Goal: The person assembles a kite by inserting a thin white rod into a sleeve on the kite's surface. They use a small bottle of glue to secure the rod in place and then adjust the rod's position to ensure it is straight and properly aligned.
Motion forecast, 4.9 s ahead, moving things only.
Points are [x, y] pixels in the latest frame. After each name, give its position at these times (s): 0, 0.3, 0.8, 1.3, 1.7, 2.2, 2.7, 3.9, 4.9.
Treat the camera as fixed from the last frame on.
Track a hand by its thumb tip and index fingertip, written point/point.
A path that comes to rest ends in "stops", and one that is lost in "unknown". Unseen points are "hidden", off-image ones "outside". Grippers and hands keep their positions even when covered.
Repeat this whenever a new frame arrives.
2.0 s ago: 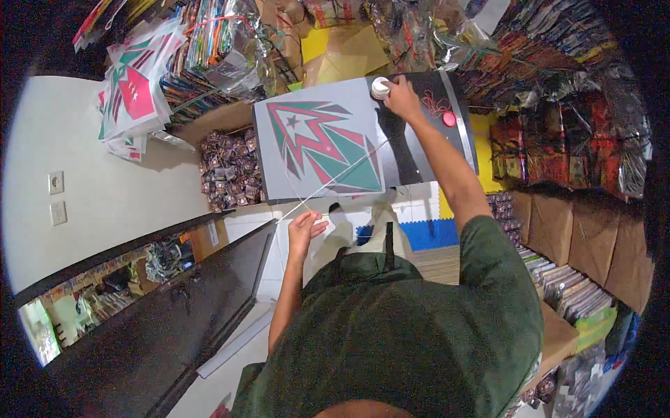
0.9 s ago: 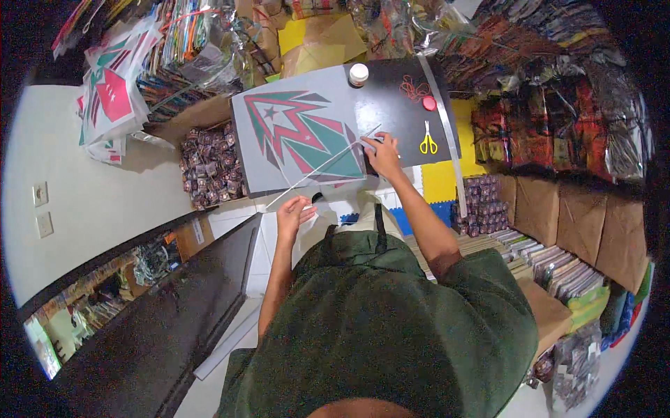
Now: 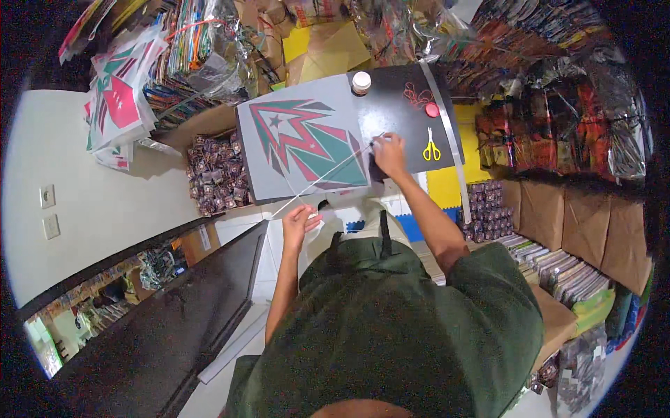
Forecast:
right hand: [373, 149]/[372, 139] [362, 92]/[367, 81] [366, 88]/[371, 80] [378, 149]/[370, 138] unknown

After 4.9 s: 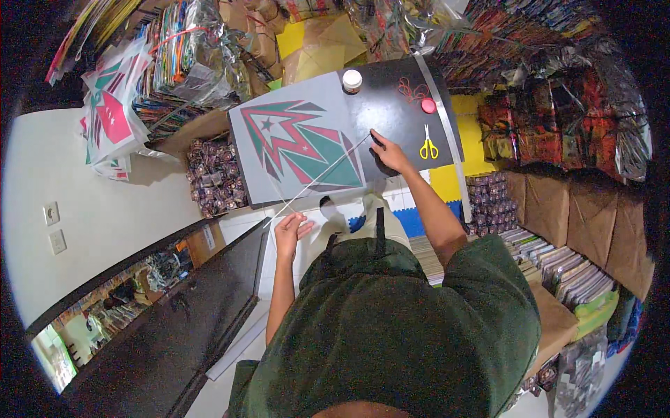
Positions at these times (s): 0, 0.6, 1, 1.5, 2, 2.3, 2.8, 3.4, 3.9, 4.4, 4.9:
right hand: [371, 145]/[372, 129] [369, 147]/[368, 132] [370, 145]/[369, 131] [359, 93]/[363, 80] [349, 91]/[359, 82] [354, 85]/[359, 75] [378, 142]/[375, 134] stops

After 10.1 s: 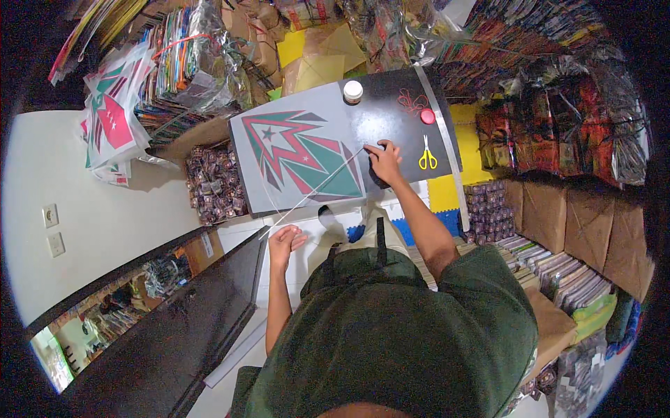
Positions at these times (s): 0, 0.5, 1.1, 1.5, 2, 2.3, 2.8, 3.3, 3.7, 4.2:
kite frame of thin crossed rods: [284, 216] [284, 216] [284, 214] [276, 191] [244, 189] [226, 198] [201, 189] [159, 213] [149, 210] [138, 184]
left hand: [294, 228]/[297, 228] [293, 229]/[296, 228] [292, 226]/[294, 226] [284, 205]/[289, 204] [252, 200]/[258, 199] [229, 207]/[234, 205] [196, 217]/[209, 208] [171, 206]/[179, 192] [167, 204]/[174, 196] [185, 215]/[194, 205]
right hand: [373, 157]/[367, 147] [374, 153]/[370, 143] [363, 161]/[358, 155] [392, 144]/[393, 132] [267, 150]/[293, 106] [214, 161]/[242, 129] [207, 163]/[235, 145] [195, 206]/[220, 186] [204, 210]/[197, 189] [220, 179]/[228, 149]

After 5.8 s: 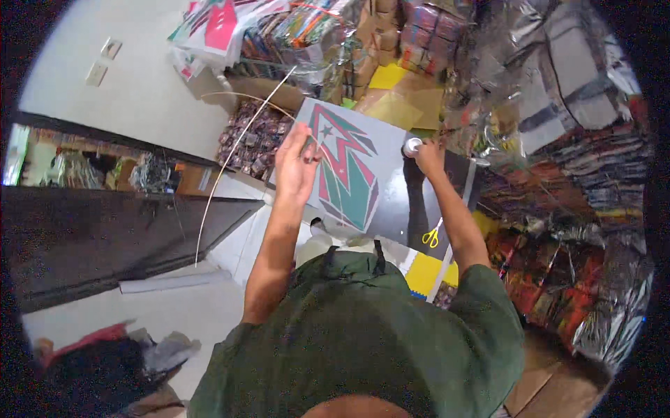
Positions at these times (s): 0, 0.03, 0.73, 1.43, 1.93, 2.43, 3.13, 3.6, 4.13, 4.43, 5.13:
kite frame of thin crossed rods: [266, 101] [263, 102] [238, 96] [241, 63] [239, 57] [225, 60] [231, 56] [258, 48] [280, 64] [261, 96] [262, 84]
left hand: [297, 130]/[302, 127] [296, 130]/[301, 127] [273, 124]/[279, 121] [265, 99]/[273, 97] [258, 98]/[266, 97] [243, 98]/[252, 97] [249, 90]/[258, 87] [279, 77]/[287, 77] [302, 90]/[309, 89] [286, 120]/[291, 118] [285, 109]/[291, 107]
right hand: [412, 155]/[417, 148] [412, 154]/[417, 148] [412, 153]/[418, 147] [372, 128]/[348, 122] [274, 168]/[262, 149] [253, 168]/[243, 150] [265, 185]/[239, 163] [306, 185]/[278, 160] [421, 168]/[424, 156] [410, 158]/[414, 150] [434, 126]/[416, 130]

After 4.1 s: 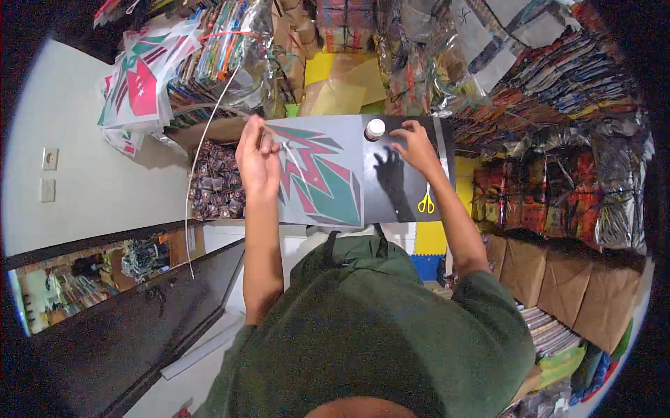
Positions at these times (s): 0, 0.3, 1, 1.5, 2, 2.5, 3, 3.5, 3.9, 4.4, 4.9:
kite frame of thin crossed rods: [218, 104] [212, 145] [208, 132] [209, 93] [179, 107] [174, 106] [175, 108] [191, 105] [218, 90] [238, 86] [246, 90]
left hand: [250, 122]/[256, 118] [246, 157]/[250, 153] [242, 147]/[246, 142] [242, 121]/[249, 114] [208, 131]/[215, 124] [202, 129]/[208, 122] [203, 129]/[211, 122] [222, 124]/[228, 120] [251, 113]/[258, 109] [276, 108]/[281, 102] [283, 116]/[287, 110]
right hand: [393, 147]/[391, 133] [377, 139]/[378, 130] [391, 103]/[375, 112] [289, 216]/[276, 194] [243, 248]/[232, 229] [231, 249]/[218, 230] [237, 250]/[220, 230] [267, 259]/[249, 241] [309, 249]/[293, 230] [351, 238]/[335, 221] [359, 211]/[341, 186]

